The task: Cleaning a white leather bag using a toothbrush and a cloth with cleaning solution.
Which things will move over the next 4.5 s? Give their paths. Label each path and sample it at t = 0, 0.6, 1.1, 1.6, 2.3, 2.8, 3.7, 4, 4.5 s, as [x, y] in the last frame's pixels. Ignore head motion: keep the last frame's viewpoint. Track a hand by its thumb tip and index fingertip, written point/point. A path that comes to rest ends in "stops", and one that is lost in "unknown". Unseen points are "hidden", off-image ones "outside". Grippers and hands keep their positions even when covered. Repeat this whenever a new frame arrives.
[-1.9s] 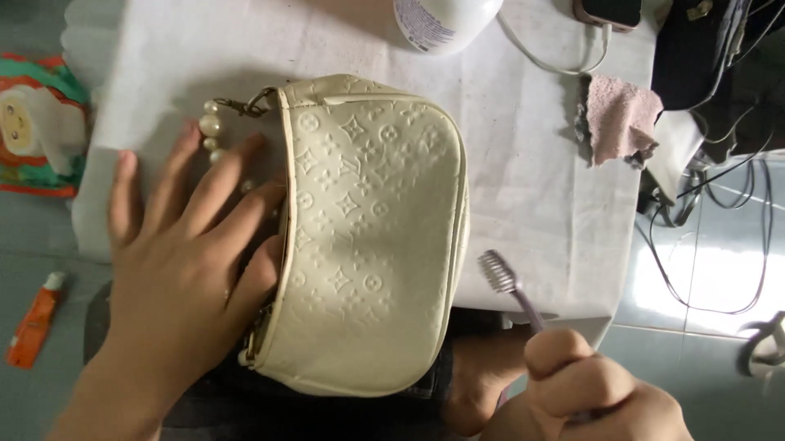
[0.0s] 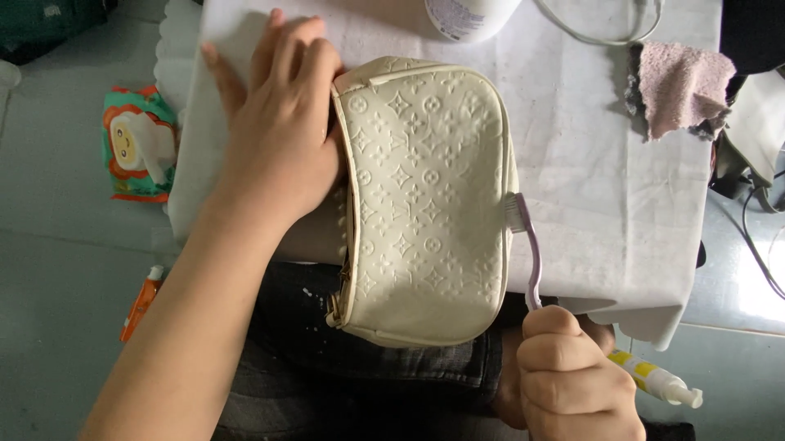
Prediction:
purple toothbrush: [535, 306] [532, 301] [535, 313] [541, 313] [556, 282] [559, 328] [567, 283] [549, 284] [574, 372]
left hand: [341, 101]/[332, 75] [342, 82]/[353, 79] [340, 78]/[359, 75] [355, 78]/[362, 74] [344, 81]/[353, 77] [365, 83]/[364, 72] [363, 81]/[360, 71] [359, 83]/[360, 81] [358, 71]/[355, 63]
right hand: [538, 362]/[544, 410] [555, 362]/[534, 392] [537, 373]/[532, 403] [527, 427]/[537, 437] outside/[542, 405] outside/[555, 439] outside/[559, 407] outside/[557, 416] outside

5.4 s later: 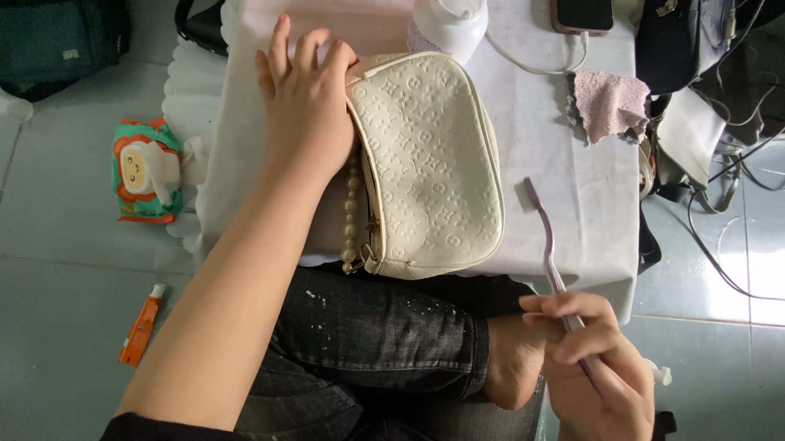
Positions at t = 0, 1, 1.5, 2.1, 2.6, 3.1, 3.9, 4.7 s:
purple toothbrush: [558, 284] [505, 291] [532, 291] [531, 286] [541, 283] [534, 284] [542, 291] [545, 294]
right hand: [599, 377]/[555, 357] [520, 341]/[514, 294] [543, 343]/[537, 311] [555, 332]/[538, 284] [569, 328]/[550, 283] [569, 327]/[548, 282] [581, 339]/[554, 291] [575, 338]/[552, 291]

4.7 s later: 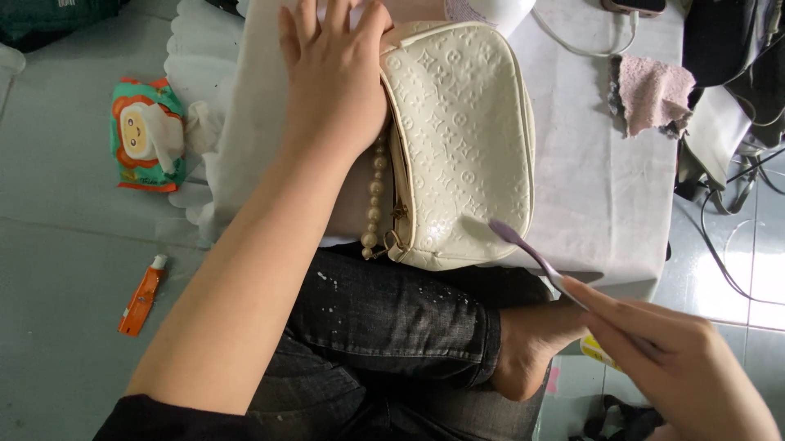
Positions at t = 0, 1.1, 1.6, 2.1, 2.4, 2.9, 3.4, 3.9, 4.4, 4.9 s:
cream embossed leather handbag: [460, 147] [455, 152] [457, 154] [458, 154] [460, 155] [460, 155] [455, 168] [450, 174] stops
purple toothbrush: [564, 287] [566, 236] [559, 180] [554, 135] [550, 126] [550, 112] [570, 112] [563, 110] [550, 97] [533, 95]
left hand: [372, 46]/[382, 26] [379, 46]/[392, 42] [374, 53]/[393, 37] [372, 55]/[391, 37] [373, 56]/[392, 39] [385, 52]/[391, 42] [379, 66]/[402, 50] [380, 67]/[407, 53] stops
right hand: [594, 332]/[572, 283] [575, 286]/[570, 239] [582, 227]/[566, 179] [574, 180]/[560, 135] [569, 164]/[556, 122] [573, 149]/[555, 108] [598, 149]/[577, 115] [596, 143]/[570, 110] [583, 123]/[557, 94] [563, 117]/[541, 92]

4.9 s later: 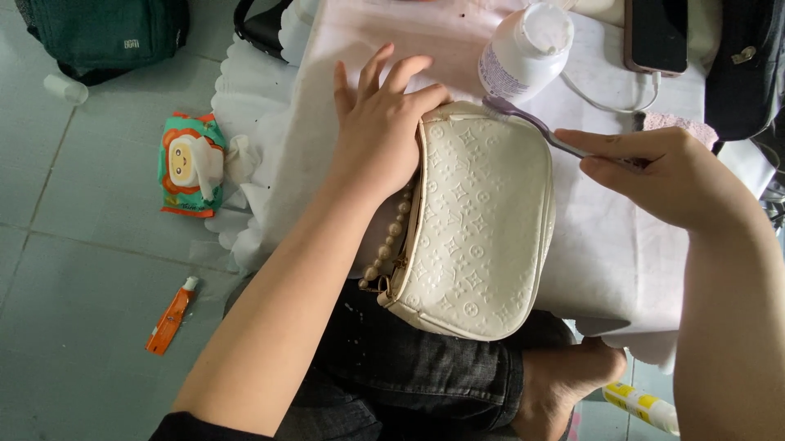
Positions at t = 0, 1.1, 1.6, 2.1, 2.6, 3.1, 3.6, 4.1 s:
purple toothbrush: [562, 145] [565, 136] [534, 125] [587, 135] [512, 120] [510, 115] [529, 121] [591, 200]
left hand: [416, 114]/[444, 103] [421, 114]/[444, 106] [426, 114]/[440, 106] [428, 114]/[445, 105] [424, 113]/[437, 108] [426, 110]/[438, 108] [424, 114]/[437, 109] [437, 110]/[436, 108]
right hand: [591, 167]/[569, 142] [595, 154]/[567, 135] [570, 138]/[539, 122] [623, 151]/[588, 135] [560, 135]/[524, 117] [558, 130]/[522, 113] [577, 140]/[540, 121] [628, 239]/[606, 219]

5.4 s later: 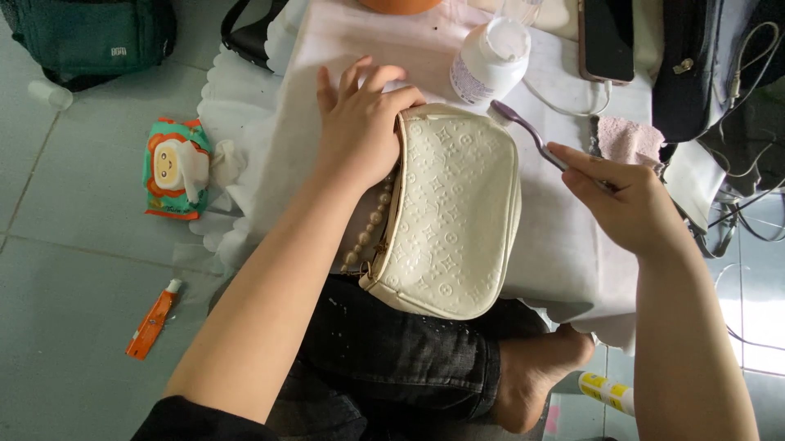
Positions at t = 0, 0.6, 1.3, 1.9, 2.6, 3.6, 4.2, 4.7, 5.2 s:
cream embossed leather handbag: [449, 212] [448, 216] [449, 213] [441, 205] [435, 208] stops
purple toothbrush: [548, 154] [527, 151] [565, 223] [541, 293] [519, 253] [514, 308] [491, 346] [515, 274] [519, 257]
right hand: [569, 181]/[556, 155] [554, 167]/[531, 146] [588, 257]/[568, 225] [563, 328]/[544, 288] [535, 286]/[525, 255] [528, 339]/[516, 308] [502, 379]/[492, 343] [529, 306]/[523, 276] [529, 290]/[527, 255]

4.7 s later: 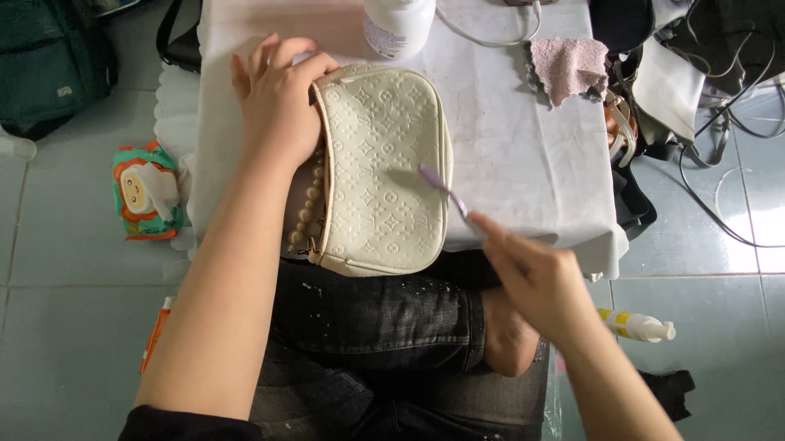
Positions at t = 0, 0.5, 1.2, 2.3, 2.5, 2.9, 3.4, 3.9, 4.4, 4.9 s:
purple toothbrush: [470, 222] [469, 204] [466, 279] [468, 171] [469, 165] [469, 226] [470, 280] [457, 189] [460, 234] [466, 268]
right hand: [490, 252]/[478, 222] [486, 235]/[477, 200] [482, 313]/[472, 275] [479, 207]/[471, 170] [480, 202]/[471, 164] [482, 269]/[473, 230] [486, 324]/[475, 278] [471, 231]/[466, 191] [471, 273]/[463, 235] [483, 310]/[472, 267]

